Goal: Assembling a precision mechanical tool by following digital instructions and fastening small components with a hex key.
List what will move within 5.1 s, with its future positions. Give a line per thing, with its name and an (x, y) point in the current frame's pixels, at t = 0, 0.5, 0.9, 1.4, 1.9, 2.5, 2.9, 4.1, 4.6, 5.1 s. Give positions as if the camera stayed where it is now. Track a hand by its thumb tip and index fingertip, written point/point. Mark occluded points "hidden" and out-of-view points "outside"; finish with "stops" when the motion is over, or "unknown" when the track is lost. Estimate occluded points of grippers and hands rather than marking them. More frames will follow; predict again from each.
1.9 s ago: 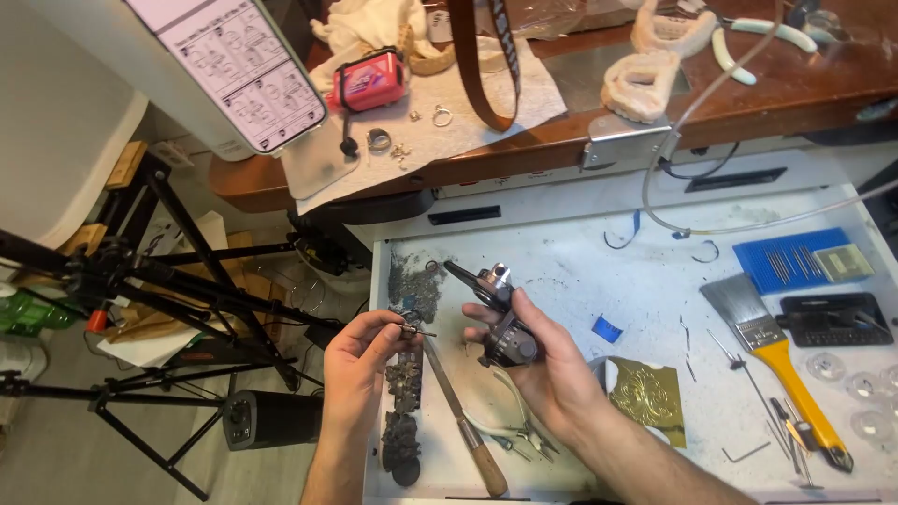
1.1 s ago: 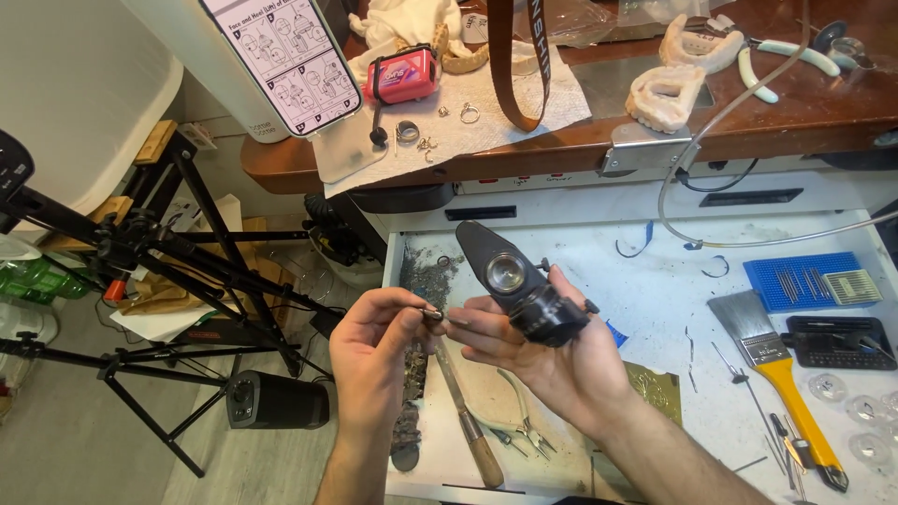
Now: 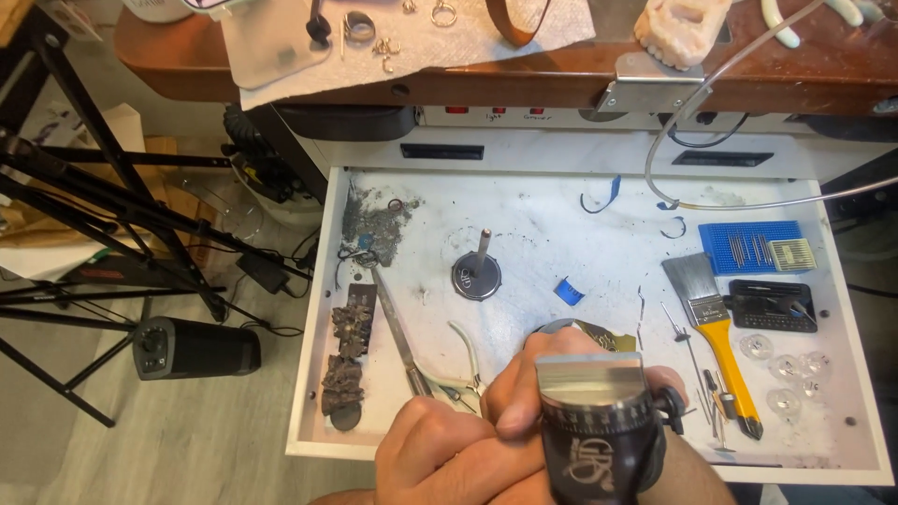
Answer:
black graver sharpening fixture: (600, 432) (602, 422) (556, 373) (510, 311) (452, 299) (475, 313) (481, 317) (491, 371) (487, 367) (507, 372)
left hand: (524, 434)/(566, 469) (525, 428)/(561, 445) (552, 449)/(549, 393) (538, 387)/(497, 322) (402, 353)/(434, 298) (436, 382)/(466, 308) (442, 393)/(472, 309) (505, 483)/(454, 363) (499, 474)/(428, 351) (488, 481)/(433, 353)
right hand: (663, 372)/(510, 405) (580, 425)/(582, 425) (604, 342)/(483, 321) (549, 286)/(469, 279) (522, 324)/(523, 320) (468, 411)/(496, 379) (471, 412)/(496, 393) (513, 475)/(591, 442) (513, 455)/(572, 444) (497, 466)/(570, 480)

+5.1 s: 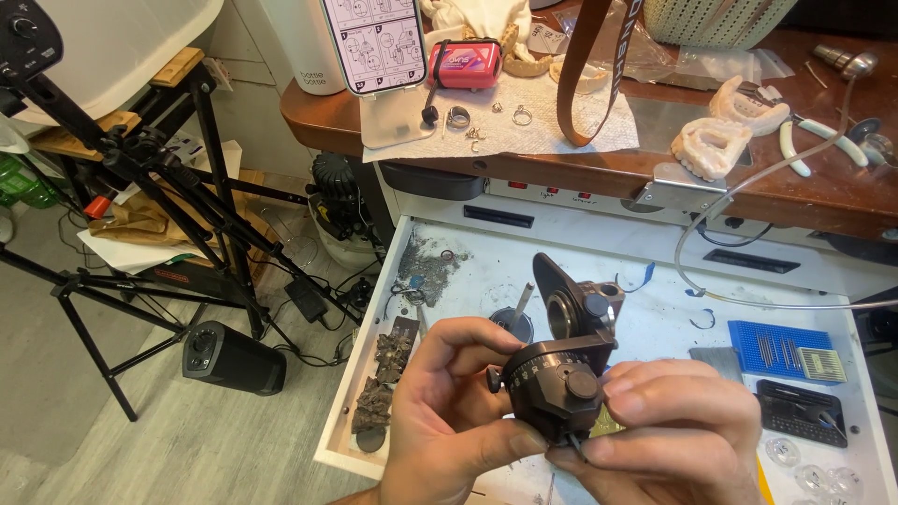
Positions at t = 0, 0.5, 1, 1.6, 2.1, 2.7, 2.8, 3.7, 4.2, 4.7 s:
black graver sharpening fixture: (560, 365) (566, 379) (563, 375) (564, 372) (546, 356) (543, 327) (544, 323) (546, 325) (551, 333) (553, 329)
small steel graver with collet: (577, 446) (580, 469) (573, 463) (571, 461) hidden hidden hidden hidden hidden hidden
left hand: (539, 437)/(505, 347) (544, 457)/(508, 361) (538, 448)/(512, 351) (535, 440)/(516, 346) (519, 385)/(510, 311) (514, 345)/(507, 286) (512, 343)/(505, 283) (516, 348)/(505, 287) (523, 358)/(511, 291) (524, 351)/(512, 287)
right hand: (541, 441)/(598, 451) (557, 461)/(599, 474) (560, 453)/(608, 470) (637, 432)/(635, 431) (557, 338)/(567, 334) (546, 295)/(546, 296) (560, 283)/(530, 298) (566, 288)/(531, 296) (556, 299)/(572, 307) (557, 285)/(554, 291)

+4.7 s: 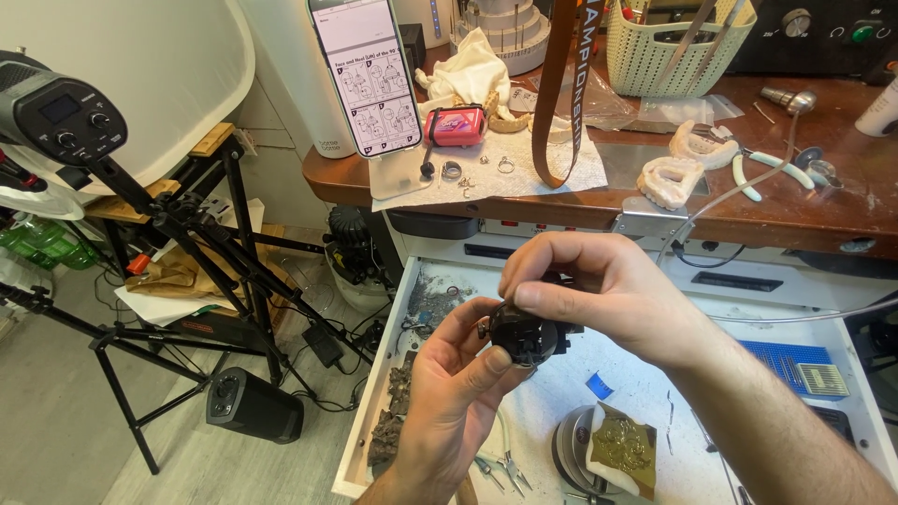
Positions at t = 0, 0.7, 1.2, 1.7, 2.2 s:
black graver sharpening fixture: (529, 337) (517, 336) (480, 331) (464, 327) (452, 307)
left hand: (504, 354)/(496, 305) (494, 353)/(491, 311) (458, 347)/(455, 310) (446, 334)/(448, 308) (437, 310)/(437, 287)
right hand: (519, 294)/(521, 301) (512, 302)/(520, 314) (454, 283)/(441, 303) (438, 287)/(453, 294) (416, 250)/(415, 268)

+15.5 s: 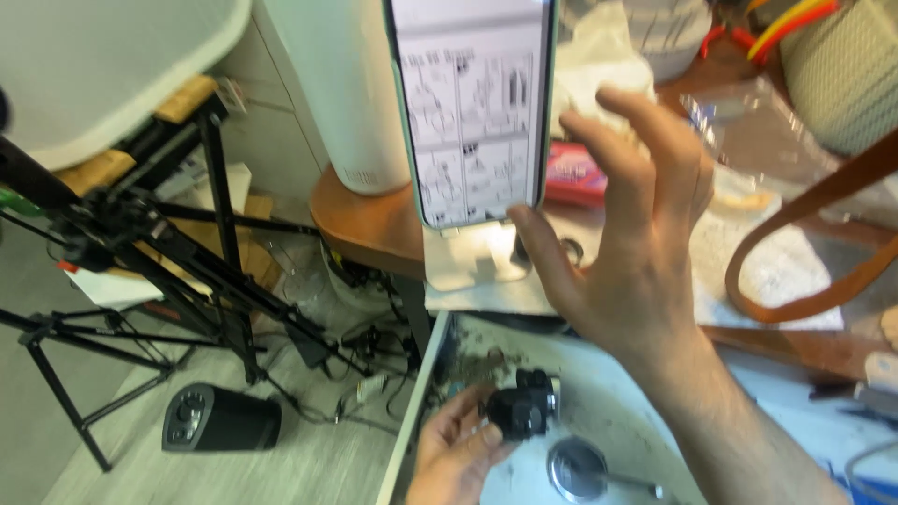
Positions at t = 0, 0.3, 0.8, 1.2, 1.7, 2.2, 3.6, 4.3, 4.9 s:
right hand: (515, 201)/(577, 120) (519, 194)/(578, 125) (520, 203)/(578, 118) (520, 202)/(574, 117) (517, 204)/(574, 117) (517, 202)/(572, 118) (529, 200)/(575, 133) (533, 441)/(542, 370) (520, 441)/(512, 383)

